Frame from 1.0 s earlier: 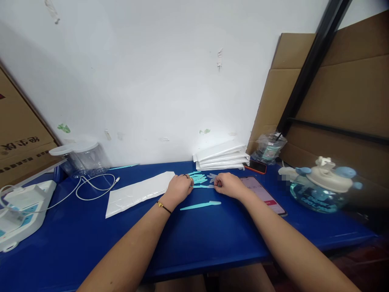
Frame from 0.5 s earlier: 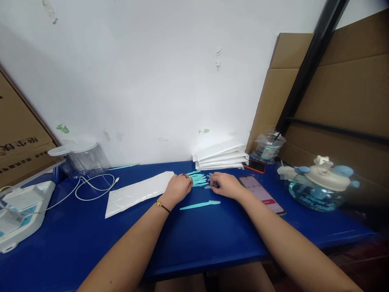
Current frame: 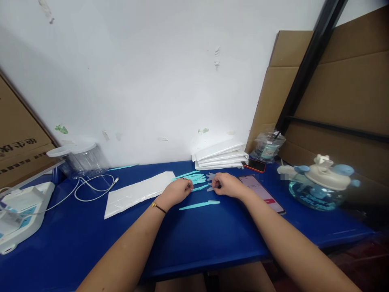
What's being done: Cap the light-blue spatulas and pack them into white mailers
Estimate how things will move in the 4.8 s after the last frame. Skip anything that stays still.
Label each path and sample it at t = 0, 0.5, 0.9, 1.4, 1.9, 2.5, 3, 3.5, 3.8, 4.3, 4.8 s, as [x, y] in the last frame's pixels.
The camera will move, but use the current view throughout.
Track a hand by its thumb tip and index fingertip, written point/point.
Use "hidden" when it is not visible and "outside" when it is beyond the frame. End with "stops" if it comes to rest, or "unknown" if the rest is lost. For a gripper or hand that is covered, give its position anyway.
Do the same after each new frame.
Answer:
light-blue spatula: [198, 188] [200, 190] [200, 192] [200, 193] [197, 199] stops
left hand: [190, 188]/[191, 192] [192, 190]/[194, 191] [193, 193]/[195, 193] [193, 195]/[195, 195] [189, 187]/[189, 186] [189, 187]/[188, 189] [190, 188]/[188, 190] [191, 185]/[192, 183] [188, 183]/[187, 183] [186, 176]/[187, 179] [187, 179]/[188, 181]
right hand: [217, 190]/[214, 189] [215, 186]/[213, 187] [213, 189]/[211, 190] [212, 191]/[211, 192] [214, 184]/[213, 184] [214, 185]/[215, 187] [215, 186]/[214, 187] [218, 179]/[217, 180] [221, 182]/[220, 181] [218, 186]/[217, 186] [214, 177]/[215, 178]

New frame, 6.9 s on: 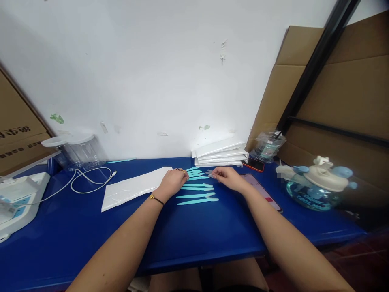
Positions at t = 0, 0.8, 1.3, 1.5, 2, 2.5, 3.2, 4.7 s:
left hand: [187, 177]/[186, 181] [185, 178]/[186, 176] [185, 173]/[183, 176] [185, 173]/[184, 176] [187, 173]/[186, 177] [186, 178]/[188, 176] [186, 174]/[184, 178] [188, 169]/[188, 176]
right hand: [214, 176]/[212, 178] [220, 174]/[216, 173] [218, 182]/[217, 181] [217, 183]/[216, 182] [212, 178]/[211, 178] [214, 177]/[210, 175] [211, 175]/[210, 177] [215, 168]/[214, 167]

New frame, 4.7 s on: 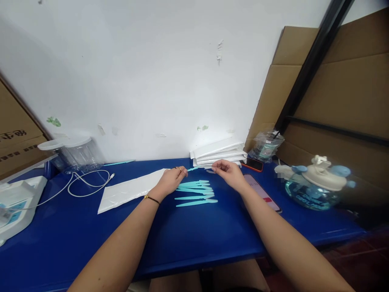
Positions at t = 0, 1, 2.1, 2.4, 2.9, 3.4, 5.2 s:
bunch of light-blue spatulas: [196, 192] [196, 192] [196, 192] [196, 192] [196, 192] [199, 191] [253, 210]
left hand: [187, 170]/[187, 177] [190, 174]/[188, 180] [183, 172]/[183, 174] [186, 171]/[186, 173] [188, 172]/[189, 174] [196, 204]/[195, 181] [209, 232]/[203, 188]
right hand: [214, 169]/[213, 168] [210, 173]/[209, 171] [213, 173]/[212, 175] [212, 174]/[212, 175] [210, 175]/[209, 176] [203, 203]/[197, 180] [233, 196]/[222, 193]

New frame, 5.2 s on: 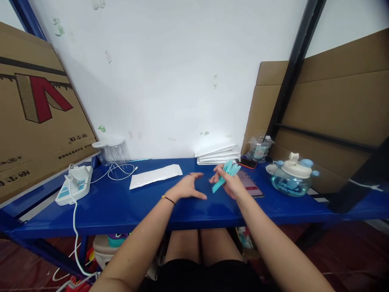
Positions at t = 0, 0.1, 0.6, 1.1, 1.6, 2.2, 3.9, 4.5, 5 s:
white padded mailer: [156, 175] [156, 176] [172, 163] [199, 171] [195, 177] [189, 182] [209, 143] [171, 147] [174, 148]
stack of white mailers: [217, 153] [217, 153] [217, 153] [217, 153] [217, 153] [217, 153] [211, 150] [173, 152] [178, 151]
bunch of light-blue spatulas: [226, 175] [228, 175] [233, 157] [218, 132] hidden hidden hidden hidden hidden
left hand: [203, 198]/[202, 173] [186, 188]/[182, 162] [179, 165]/[180, 159] [203, 166]/[208, 154] [195, 166]/[206, 159] [190, 166]/[194, 164] [198, 151]/[196, 151] [157, 151]/[154, 150] [173, 154]/[176, 145]
right hand: [217, 171]/[212, 171] [219, 170]/[215, 167] [227, 147]/[223, 153] [209, 126]/[204, 132] [192, 141]/[194, 141] [204, 165]/[197, 152] [225, 148]/[225, 152] [186, 159]/[190, 152] [198, 174]/[196, 164]

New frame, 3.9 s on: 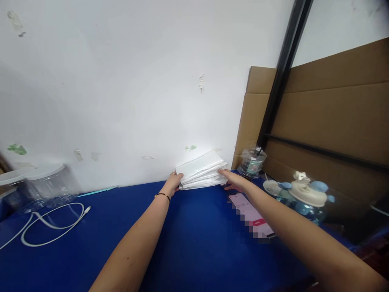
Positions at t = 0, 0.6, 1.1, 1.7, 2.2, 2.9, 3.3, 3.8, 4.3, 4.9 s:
white padded mailer: [198, 161] [145, 171] [149, 172] [151, 172] [151, 174] [176, 196] [186, 207] [187, 208] [177, 188] [173, 184]
stack of white mailers: [202, 173] [149, 183] [154, 185] stops
left hand: [184, 174]/[181, 173] [123, 180]/[120, 178] [149, 182]/[153, 168] [149, 180]/[151, 168] [150, 177]/[152, 169] [164, 202]/[173, 186] [174, 217]/[183, 195] [170, 223]/[179, 198] [177, 205]/[184, 184] [180, 198]/[184, 176]
right hand: [218, 169]/[218, 172] [168, 191]/[174, 176] [188, 217]/[183, 198] [189, 218]/[181, 206] [191, 205]/[187, 199] [212, 184]/[205, 172] [207, 187]/[203, 183] [214, 184]/[209, 182] [202, 189]/[195, 190] [198, 189]/[196, 193]

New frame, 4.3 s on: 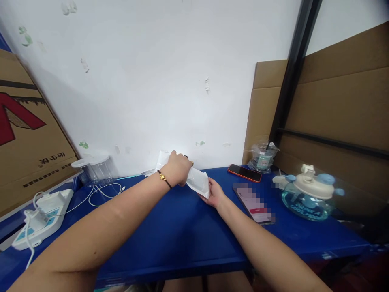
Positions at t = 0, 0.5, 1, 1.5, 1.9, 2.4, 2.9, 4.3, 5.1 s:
white padded mailer: [184, 173] [180, 169] [160, 191] [143, 202] [131, 211] [127, 209] stops
bunch of light-blue spatulas: hidden hidden [205, 194] [196, 203] stops
light-blue spatula: hidden hidden hidden hidden [192, 196] [194, 185] [189, 189] stops
left hand: [183, 185]/[190, 170] [185, 178]/[188, 163] [156, 199]/[163, 185] unknown
right hand: [207, 177]/[201, 178] [203, 177]/[201, 180] [210, 178]/[213, 186] [203, 187]/[207, 192] [204, 196]/[207, 198] [205, 187]/[205, 187] [207, 192]/[209, 192] [212, 189]/[212, 189] [206, 193]/[205, 196]

